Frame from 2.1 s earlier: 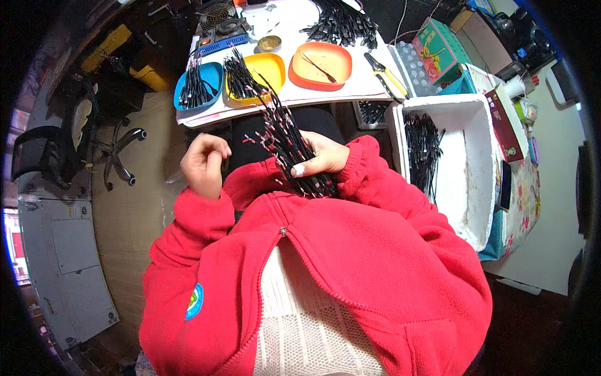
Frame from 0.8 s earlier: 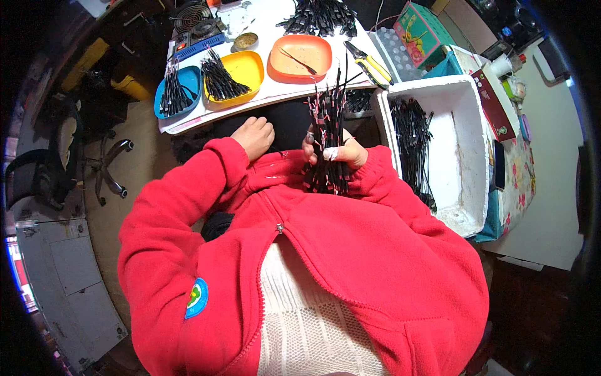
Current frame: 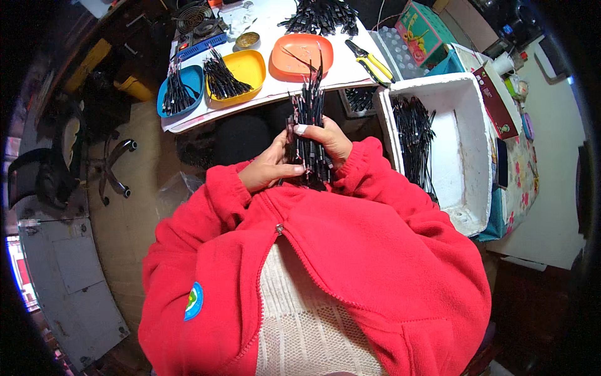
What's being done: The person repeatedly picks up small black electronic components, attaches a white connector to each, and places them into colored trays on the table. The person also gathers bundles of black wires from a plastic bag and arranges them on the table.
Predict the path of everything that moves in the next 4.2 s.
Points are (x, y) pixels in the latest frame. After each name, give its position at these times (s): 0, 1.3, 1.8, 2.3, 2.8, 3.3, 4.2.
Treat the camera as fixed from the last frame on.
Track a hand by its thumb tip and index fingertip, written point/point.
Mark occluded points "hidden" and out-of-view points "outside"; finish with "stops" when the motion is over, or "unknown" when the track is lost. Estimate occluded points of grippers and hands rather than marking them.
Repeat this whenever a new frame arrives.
bundle of short black cables: (310, 136) (289, 128) (268, 129) (264, 146) (262, 148) (265, 145) (281, 156)
left hand: (302, 167)/(301, 129) (266, 129)/(283, 118) (290, 165)/(280, 124) (283, 159)/(282, 139) (278, 157)/(271, 144) (281, 151)/(280, 131) (292, 166)/(292, 150)
right hand: (298, 130)/(295, 124) (277, 137)/(264, 107) (268, 143)/(273, 101) (278, 162)/(266, 129) (320, 140)/(323, 130) (291, 137)/(288, 134) (282, 127)/(272, 119)

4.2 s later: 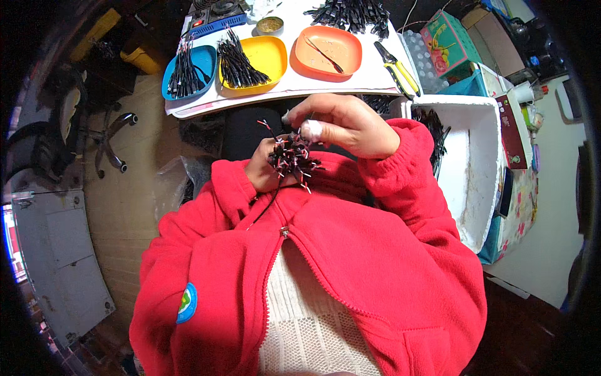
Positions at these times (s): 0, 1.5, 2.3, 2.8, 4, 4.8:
bundle of short black cables: (293, 158) (305, 151) (295, 135) (296, 125) (292, 135) (282, 133)
short black cable: (268, 205) (260, 203) hidden hidden hidden (247, 178)
left hand: (303, 171)/(305, 153) (310, 168)/(316, 145) (309, 134)/(309, 120) (314, 128)/(299, 99) (304, 132)/(298, 115) (294, 133)/(302, 121)
right hand: (304, 135)/(292, 123) (357, 80)/(347, 74) (327, 141)/(335, 135) (335, 134)/(331, 130) (319, 126)/(329, 130) (309, 121)/(305, 124)

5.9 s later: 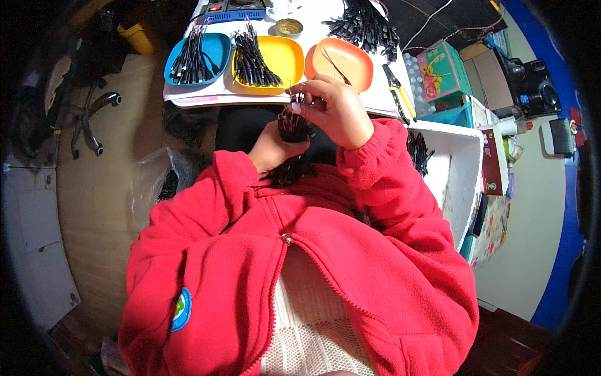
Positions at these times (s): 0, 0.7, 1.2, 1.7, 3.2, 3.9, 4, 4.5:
bundle of short black cables: (293, 139) (292, 140) (281, 139) (291, 143) (292, 140) (296, 137) (297, 137) (291, 139)
left hand: (308, 145)/(307, 132) (307, 146)/(306, 136) (291, 137)/(293, 122) (306, 146)/(311, 126) (306, 139)/(303, 120) (312, 140)/(302, 117) (312, 139)/(301, 115) (310, 141)/(304, 120)
right hand: (299, 110)/(297, 93) (374, 81)/(372, 72) (317, 180)/(310, 171) (313, 131)/(307, 128) (310, 159)/(312, 153) (292, 139)/(295, 127) (291, 140)/(292, 129) (303, 131)/(305, 113)

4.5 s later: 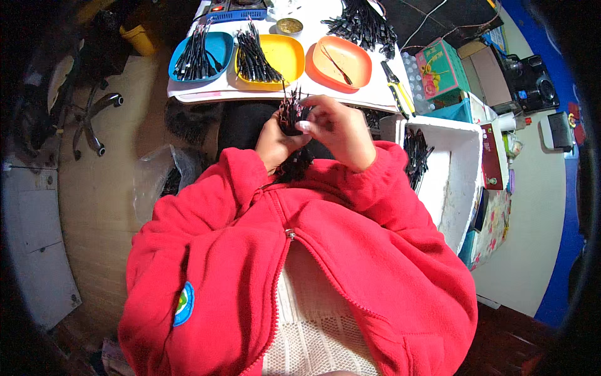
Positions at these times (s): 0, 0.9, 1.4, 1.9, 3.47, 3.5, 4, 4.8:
bundle of short black cables: (293, 133) (282, 138) (281, 133) (283, 137) (277, 141) (277, 141) (274, 141) (264, 134)
left hand: (311, 135)/(305, 115) (291, 142)/(302, 120) (297, 146)/(299, 130) (294, 138)/(300, 126) (289, 143)/(294, 128) (289, 143)/(294, 128) (285, 142)/(287, 132) (274, 151)/(267, 142)
right hand: (305, 124)/(306, 107) (312, 175)/(307, 169) (291, 74)/(293, 69) (313, 170)/(311, 161) (330, 145)/(320, 132) (326, 144)/(316, 130) (376, 127)/(374, 123) unknown

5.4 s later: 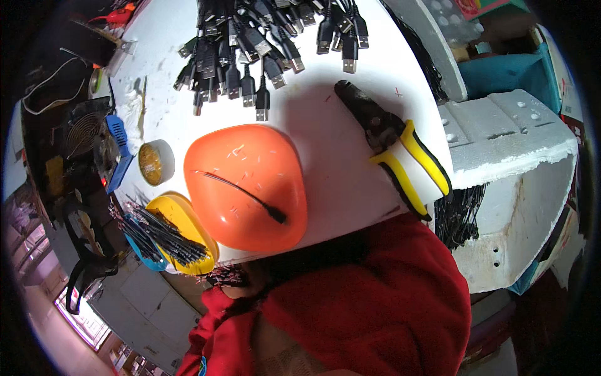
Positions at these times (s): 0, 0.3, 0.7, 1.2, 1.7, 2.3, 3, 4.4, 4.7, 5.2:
bundle of short black cables: (230, 276) (251, 269) (259, 273) (249, 267) (272, 270) (268, 297) (268, 307) (301, 330) (323, 300) (286, 297)
left hand: (257, 287)/(251, 282) (267, 283)/(261, 270) (268, 272)/(265, 262) (248, 273)/(247, 255) (246, 274)/(231, 243) (253, 301)/(257, 297) (209, 265)/(229, 249) (228, 260)/(233, 247) (283, 261)/(285, 252) (258, 277)/(255, 269)

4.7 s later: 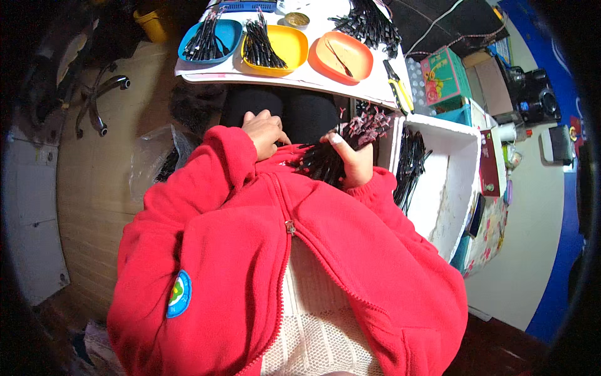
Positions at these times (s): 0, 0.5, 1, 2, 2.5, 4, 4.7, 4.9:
bundle of short black cables: (340, 149) (313, 132) (327, 119) (333, 106) (323, 109) (224, 44) stops
left hand: (277, 151)/(280, 147) (302, 106)/(303, 101) (325, 164)/(324, 161) (273, 84)/(295, 86) (281, 87)/(307, 86) (221, 23)/(223, 30) (214, 28)/(215, 36) (218, 30)/(213, 41)
right hand: (330, 135)/(330, 135) (310, 113)/(308, 106) (328, 103)/(322, 105) (329, 89)/(323, 90) (308, 93)/(321, 90) (206, 36)/(217, 35) (214, 24)/(234, 34) (215, 29)/(226, 39)

